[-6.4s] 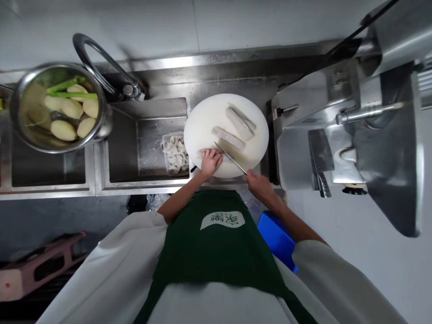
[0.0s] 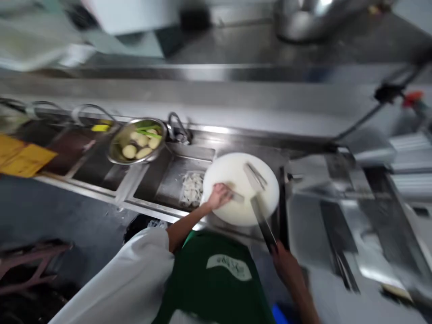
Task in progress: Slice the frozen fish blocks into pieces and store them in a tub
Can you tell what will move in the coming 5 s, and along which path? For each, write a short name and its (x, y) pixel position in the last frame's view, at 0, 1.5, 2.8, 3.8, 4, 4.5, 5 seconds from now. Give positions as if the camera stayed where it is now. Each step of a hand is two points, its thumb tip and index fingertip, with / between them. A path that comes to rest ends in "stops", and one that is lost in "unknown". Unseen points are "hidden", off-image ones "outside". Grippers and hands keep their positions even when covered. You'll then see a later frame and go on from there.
steel cleaver with black handle: (263, 222) (233, 191) (220, 180) (262, 221) (233, 211) (247, 198) (235, 196)
frozen fish block: (232, 193) (227, 196) (219, 191) hidden hidden hidden hidden
frozen fish block: (252, 178) (252, 178) (252, 178) (250, 179) (233, 167) (231, 196) (223, 194)
left hand: (232, 200)/(234, 197) (232, 199)/(232, 199) (221, 191)/(222, 192) (241, 179)/(241, 179) (223, 172)/(222, 172) (226, 197)/(223, 198) (230, 202)/(230, 202)
right hand: (275, 251)/(272, 255) (243, 210)/(243, 212) (227, 198)/(228, 199) (268, 250)/(268, 251) (244, 236)/(245, 238) (253, 217)/(255, 220) (245, 219)/(246, 221)

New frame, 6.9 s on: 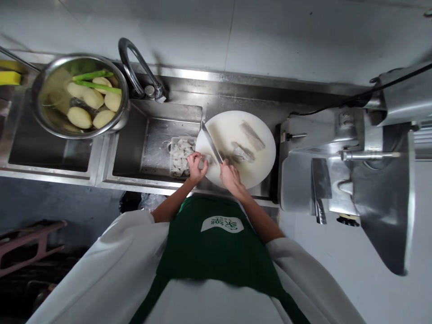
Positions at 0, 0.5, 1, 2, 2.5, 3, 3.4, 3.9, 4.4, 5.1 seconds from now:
steel cleaver with black handle: (212, 143) (245, 153) (280, 164) (227, 168) (236, 162) (234, 160) (223, 161) (220, 155) (214, 156) (221, 156)
frozen fish block: (252, 136) (252, 136) (252, 136) (215, 135) (215, 157) (213, 161) (211, 162) (206, 163) (202, 164) (211, 164)
left hand: (207, 161)/(205, 158) (208, 159)/(209, 159) (236, 142)/(238, 140) (226, 131)/(220, 131) (215, 163)/(209, 159) (210, 159)/(211, 159) (219, 163)/(219, 162) (212, 162)/(212, 161) (209, 166)/(208, 158) (216, 164)/(217, 164)

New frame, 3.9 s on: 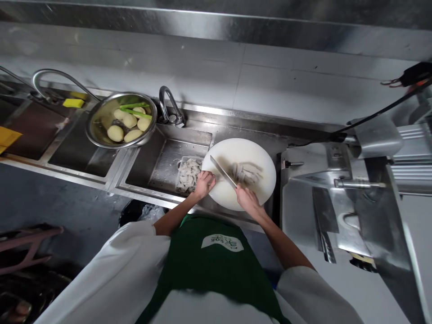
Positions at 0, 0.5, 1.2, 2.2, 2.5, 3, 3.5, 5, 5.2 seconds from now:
steel cleaver with black handle: (223, 173) (218, 174) (224, 174) (235, 164) (269, 175) (260, 182) (260, 182) (261, 179) (261, 178)
frozen fish block: (210, 179) (207, 181) (214, 181) (222, 177) hidden hidden hidden hidden hidden
left hand: (215, 179)/(216, 178) (213, 183)/(213, 176) (219, 182)/(220, 182) (222, 183)/(221, 175) (237, 169)/(235, 161) (252, 186)/(253, 167) (240, 183)/(242, 175) (243, 171)/(252, 162) (246, 168)/(252, 165)
right hand: (236, 189)/(238, 189) (230, 186)/(232, 187) (234, 195)/(236, 196) (242, 184)/(244, 186) (272, 195)/(273, 197) (260, 202)/(260, 203) stops

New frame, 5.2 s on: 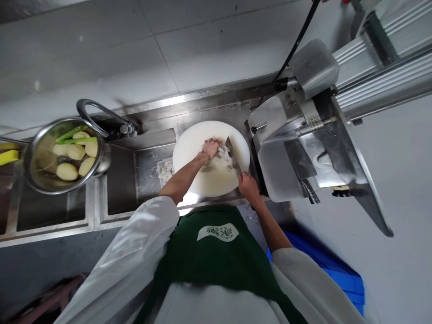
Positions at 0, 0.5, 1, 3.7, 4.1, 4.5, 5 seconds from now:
steel cleaver with black handle: (234, 157) (233, 159) (233, 158) (234, 160) (234, 160) (234, 159) (243, 167)
bunch of fish slices: (220, 153) (216, 156) (220, 159) (215, 160) (215, 160) (215, 160) (224, 160)
left hand: (217, 152)/(222, 147) (209, 152)/(212, 146) (220, 168)/(220, 156) (172, 183)/(170, 180) (170, 186)/(169, 183) (173, 172)/(172, 167) (230, 160)/(230, 150)
right hand: (240, 177)/(241, 179) (240, 177)/(241, 179) (240, 178)/(242, 178) (242, 178)/(247, 179) (242, 178)/(247, 179) (242, 177)/(245, 179) (243, 182)/(249, 185)

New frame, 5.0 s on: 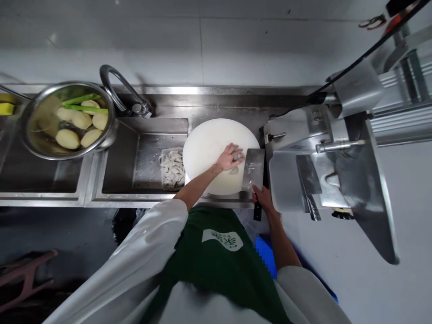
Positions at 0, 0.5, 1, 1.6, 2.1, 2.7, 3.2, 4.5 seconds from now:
steel cleaver with black handle: (254, 171) (235, 169) (249, 157) (236, 154) stops
bunch of fish slices: (235, 160) (230, 166) (221, 162) (202, 167) (173, 162) (179, 162) (176, 166) (176, 166)
left hand: (242, 161)/(243, 152) (238, 167)/(234, 154) (224, 166)/(226, 159) (206, 165)/(205, 162) (176, 158)/(173, 156) (186, 152)/(184, 150) (171, 156)/(172, 152) (172, 163)/(173, 162)
right hand: (252, 185)/(256, 190) (234, 183)/(239, 187) (251, 177)/(251, 179) (242, 174)/(246, 169) (234, 190)/(233, 187) (197, 218)/(195, 218) stops

